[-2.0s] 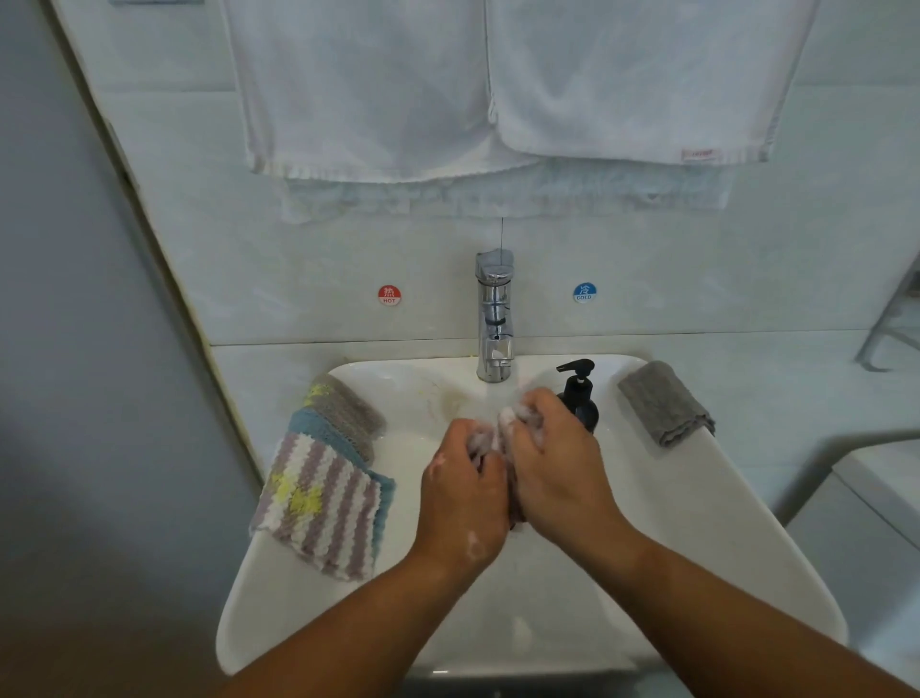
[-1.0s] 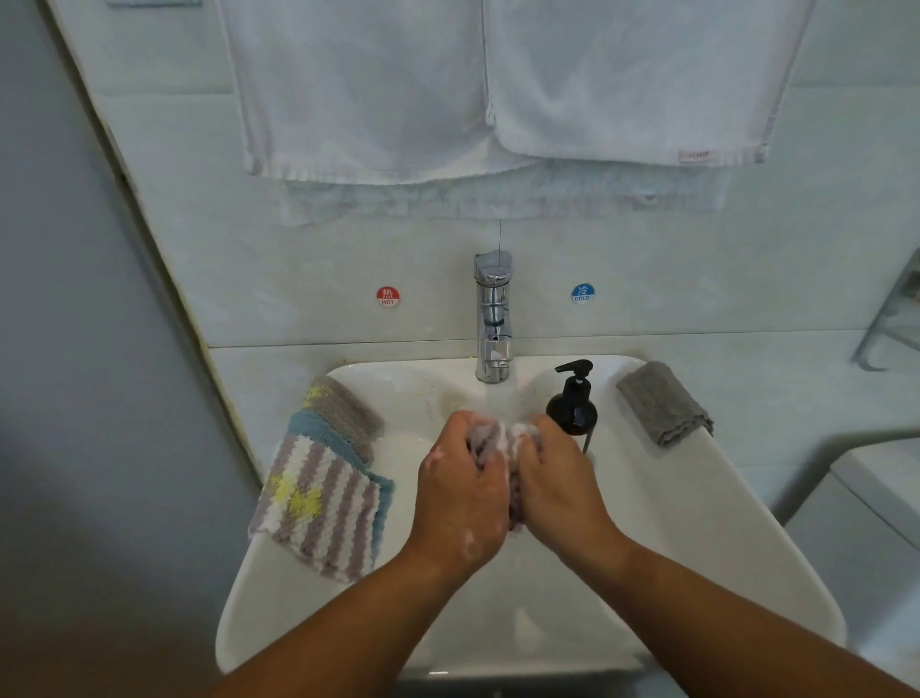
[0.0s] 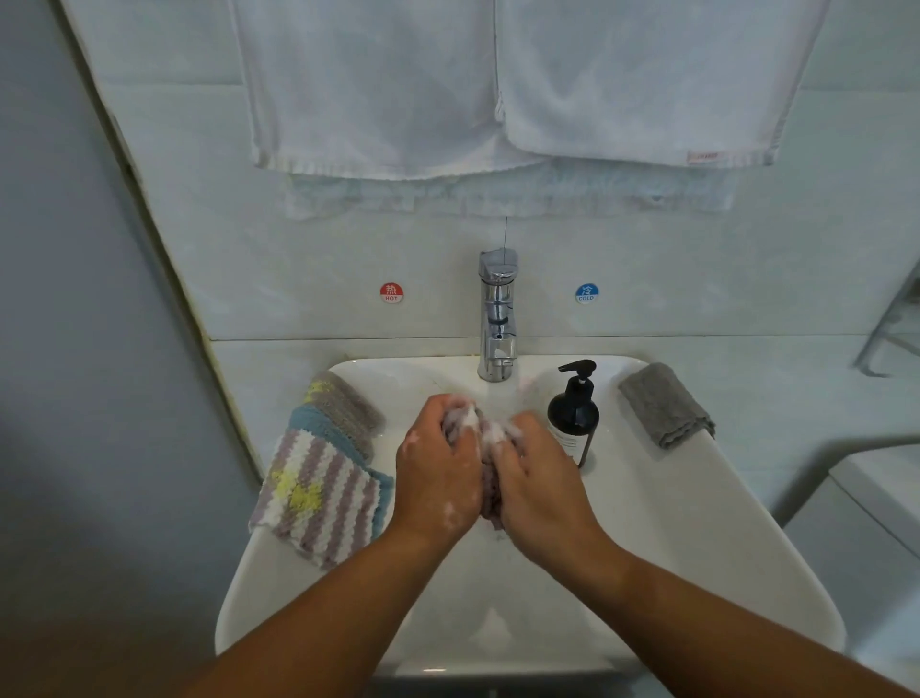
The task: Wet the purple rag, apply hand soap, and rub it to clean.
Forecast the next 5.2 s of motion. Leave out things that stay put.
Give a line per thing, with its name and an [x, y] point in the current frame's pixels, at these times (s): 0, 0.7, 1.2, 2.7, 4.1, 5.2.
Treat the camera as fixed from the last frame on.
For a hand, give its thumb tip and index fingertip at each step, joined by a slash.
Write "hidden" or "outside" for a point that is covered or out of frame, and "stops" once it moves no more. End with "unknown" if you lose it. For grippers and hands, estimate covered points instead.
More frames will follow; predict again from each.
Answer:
purple rag: [486, 453] [500, 425] [495, 428] [500, 442] [504, 418] [497, 436]
left hand: [460, 413]/[471, 399] [483, 400]/[482, 381] [482, 409]/[481, 386] [490, 419]/[494, 395] [495, 399]/[500, 403] [479, 406]/[481, 404]
right hand: [501, 429]/[492, 442] [506, 305]/[520, 297] [492, 267]/[500, 263] [510, 411]/[509, 416] [511, 389]/[499, 399] [507, 385]/[498, 394]

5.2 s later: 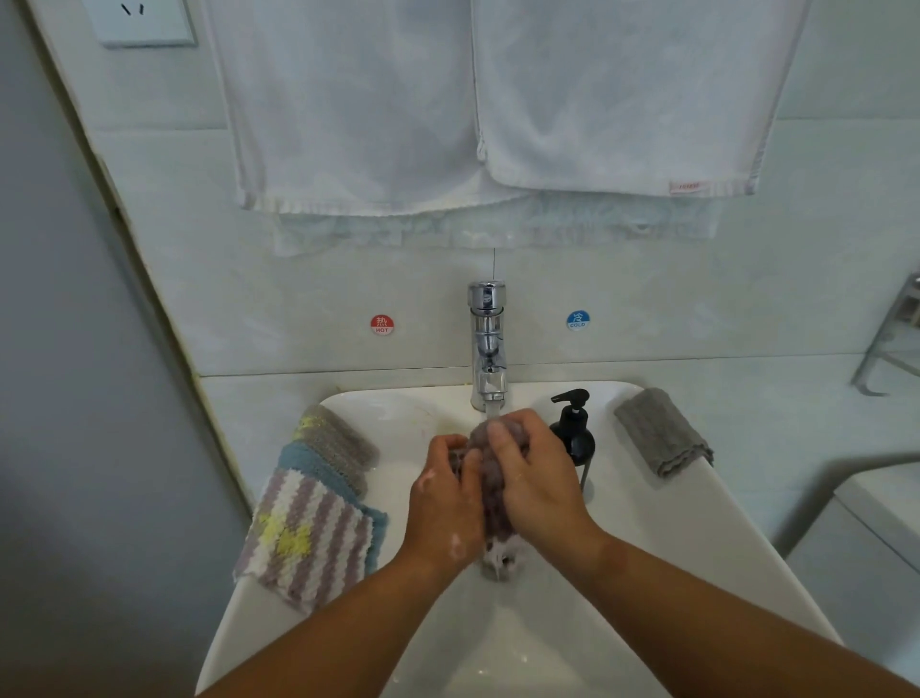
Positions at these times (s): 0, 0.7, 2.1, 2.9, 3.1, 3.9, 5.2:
purple rag: [490, 472] [491, 475] [489, 465] [495, 476] [490, 474] [487, 465] [495, 444]
left hand: [471, 440]/[473, 438] [475, 440]/[483, 442] [477, 441]/[473, 430] [479, 452]/[478, 434] [466, 441]/[476, 438] [470, 429]/[472, 433] [486, 437]/[493, 440]
right hand: [498, 419]/[490, 429] [505, 417]/[478, 463] [496, 426]/[490, 433] [498, 434]/[494, 428] [493, 447]/[489, 441] [492, 429]/[488, 426] [502, 422]/[496, 422]

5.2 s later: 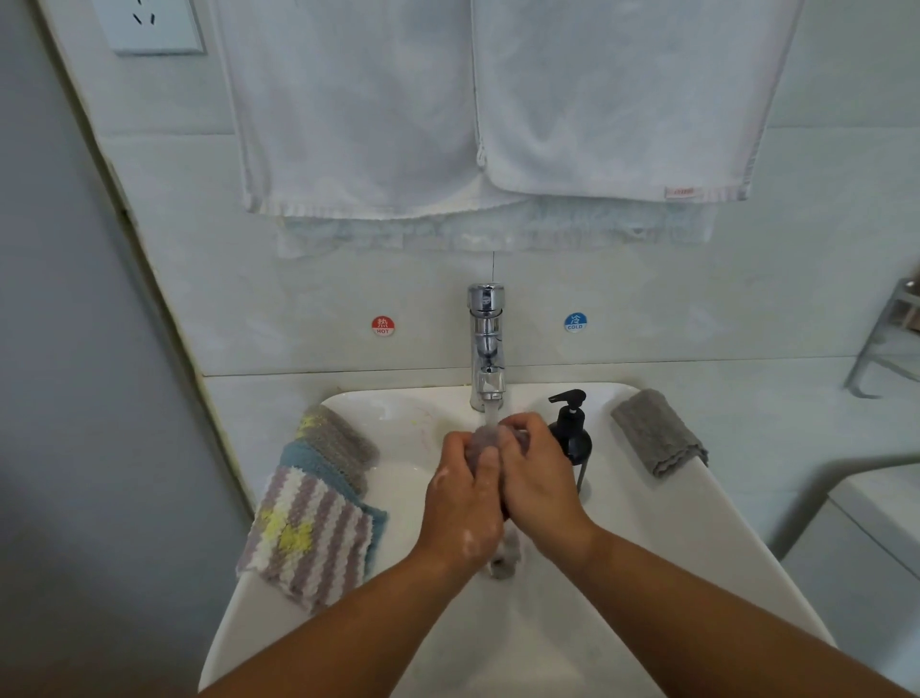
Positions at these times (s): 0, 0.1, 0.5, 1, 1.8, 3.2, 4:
purple rag: [493, 443] [483, 450] [482, 454] [483, 451] [485, 447] [492, 485] hidden
left hand: [484, 436]/[492, 439] [469, 430]/[475, 424] [467, 431]/[472, 419] [488, 463]/[477, 450] [470, 428]/[474, 433] [475, 436]/[493, 451] [475, 441]/[493, 454]
right hand: [500, 421]/[494, 422] [490, 435]/[484, 446] [487, 434]/[474, 440] [484, 430]/[472, 465] [488, 429]/[475, 430] [495, 411]/[473, 456] [494, 430]/[478, 455]

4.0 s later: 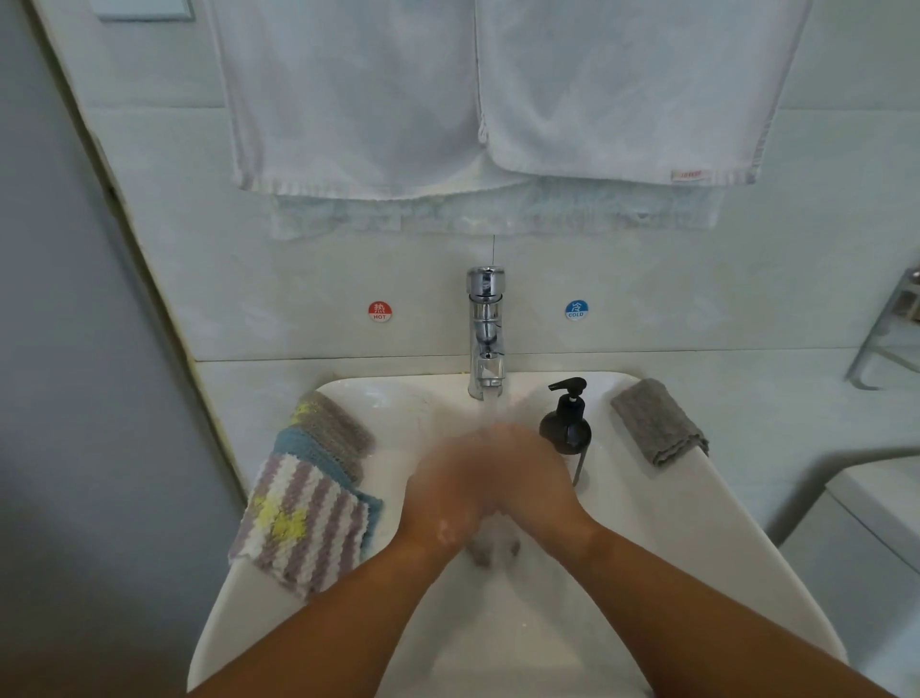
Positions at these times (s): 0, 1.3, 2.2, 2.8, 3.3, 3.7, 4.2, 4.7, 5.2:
purple rag: hidden [490, 486] [487, 495] [488, 440] [489, 451] [489, 459] [490, 471] [497, 434] [484, 302]
left hand: [474, 428]/[492, 442] [481, 460]/[487, 438] [473, 433]/[487, 466] [472, 422]/[481, 426] [489, 438]/[480, 419] [471, 434]/[479, 423] [471, 418]/[491, 449] [483, 404]/[494, 396] [471, 275]/[483, 273]
right hand: [492, 417]/[476, 443] [488, 436]/[492, 430] [487, 423]/[467, 466] [491, 421]/[479, 423] [494, 419]/[471, 466] [491, 433]/[483, 422] [496, 417]/[476, 443] [506, 407]/[493, 394] [492, 278]/[481, 249]

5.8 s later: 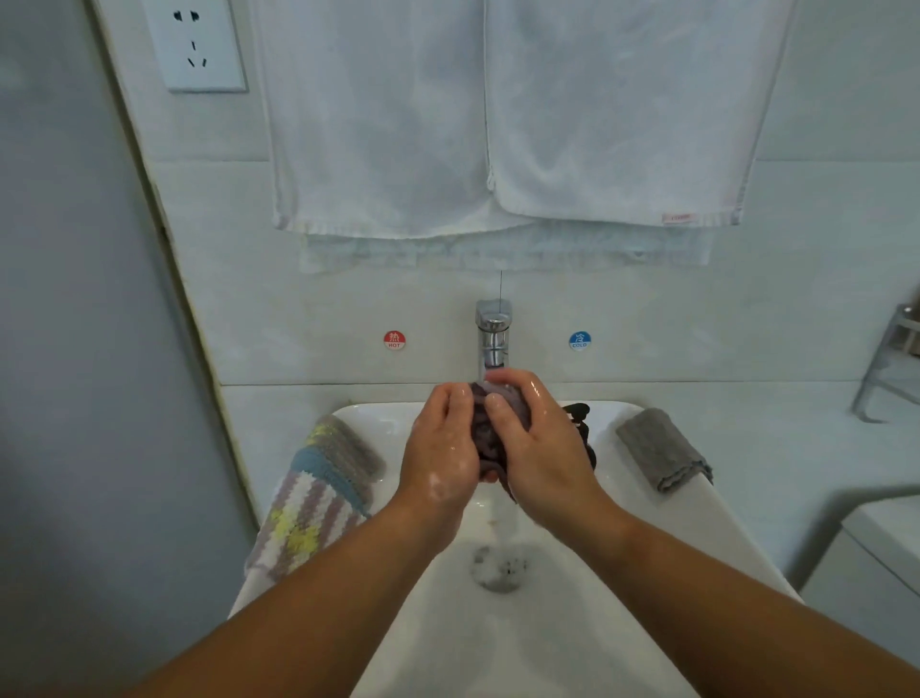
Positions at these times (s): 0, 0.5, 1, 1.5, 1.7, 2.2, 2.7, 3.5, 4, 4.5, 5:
purple rag: [490, 425] [490, 448] [490, 470] [490, 491] [488, 472] [489, 479] [489, 485] [492, 485] [494, 485] [497, 478] [473, 483]
left hand: [459, 383]/[488, 396] [493, 472]/[491, 463] [482, 456]/[496, 477] [471, 447]/[480, 470] [471, 444]/[487, 469] [487, 459]/[482, 449] [471, 448]/[480, 465] [487, 466]/[484, 460] [471, 447]/[492, 473] [498, 457]/[481, 420] [416, 437]/[423, 434]
right hand: [495, 392]/[484, 373] [493, 452]/[478, 493] [501, 449]/[479, 494] [492, 453]/[481, 453] [492, 450]/[482, 476] [497, 447]/[482, 489] [491, 452]/[480, 462] [495, 471]/[489, 489] [487, 445]/[486, 464] [487, 467]/[486, 438] [524, 465]/[506, 450]

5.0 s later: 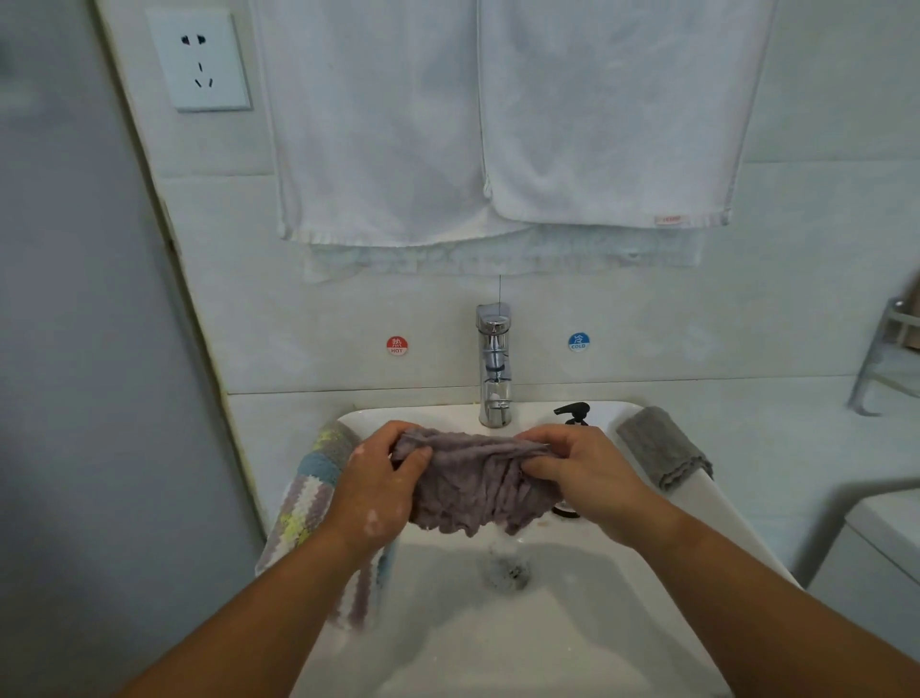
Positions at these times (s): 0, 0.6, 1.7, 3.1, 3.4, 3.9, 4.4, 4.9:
purple rag: [477, 482] [480, 490] [470, 481] [481, 480] [474, 478] [478, 469] [482, 492] [491, 515]
left hand: [421, 438]/[427, 435] [431, 437]/[420, 436] [385, 448]/[387, 444] [380, 426]/[387, 434] [370, 416]/[378, 428] [367, 416]/[379, 434] [391, 434]/[390, 447] [471, 464]/[478, 451]
right hand: [527, 463]/[509, 449] [496, 463]/[508, 460] [579, 439]/[565, 444] [574, 411]/[565, 429] [566, 408]/[561, 423] [564, 416]/[562, 431] [558, 428]/[562, 440] [487, 453]/[473, 447]

